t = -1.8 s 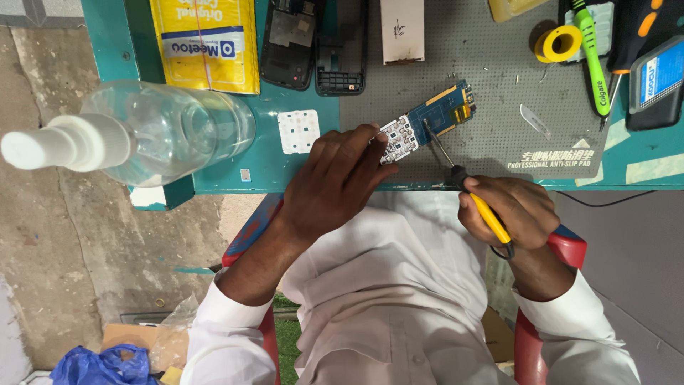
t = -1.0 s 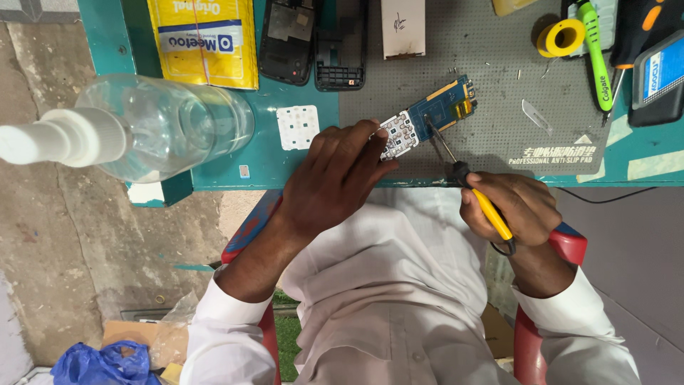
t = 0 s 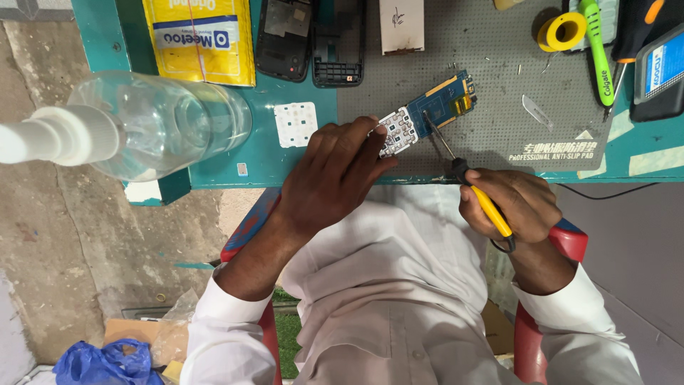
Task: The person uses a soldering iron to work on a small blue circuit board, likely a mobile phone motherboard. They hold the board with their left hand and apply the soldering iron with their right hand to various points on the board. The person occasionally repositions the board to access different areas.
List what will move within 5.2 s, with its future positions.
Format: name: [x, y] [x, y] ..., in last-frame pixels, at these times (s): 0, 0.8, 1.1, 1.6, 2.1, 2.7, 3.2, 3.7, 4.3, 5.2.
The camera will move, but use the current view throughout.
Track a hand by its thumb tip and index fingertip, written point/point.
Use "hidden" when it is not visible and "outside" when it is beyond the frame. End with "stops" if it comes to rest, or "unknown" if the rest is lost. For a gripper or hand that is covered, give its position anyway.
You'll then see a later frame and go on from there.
yellow-handled soldering iron: [470, 184] [471, 185] [471, 183] [472, 185] [517, 184] [571, 155] [571, 150] [578, 151] [582, 158] [561, 165]
blue phone circuit board with white keypad: [416, 117] [415, 117] [415, 117] [417, 116] [415, 115] [415, 115] [414, 113] [426, 117] [441, 122] [422, 117]
left hand: [392, 161]/[378, 129] [393, 161]/[378, 128] [393, 161]/[379, 127] [395, 161]/[380, 128] [395, 160]/[388, 124] [399, 158]/[391, 122] [397, 160]/[388, 124] [505, 105]/[550, 70] [549, 38]/[560, 26] [410, 164]/[427, 138]
right hand: [466, 182]/[479, 173] [467, 181]/[478, 174] [466, 182]/[480, 174] [468, 182]/[480, 175] [511, 180]/[526, 178] [565, 150]/[580, 145] [565, 146]/[580, 142] [571, 147]/[588, 142] [573, 153]/[595, 148] [552, 161]/[570, 157]

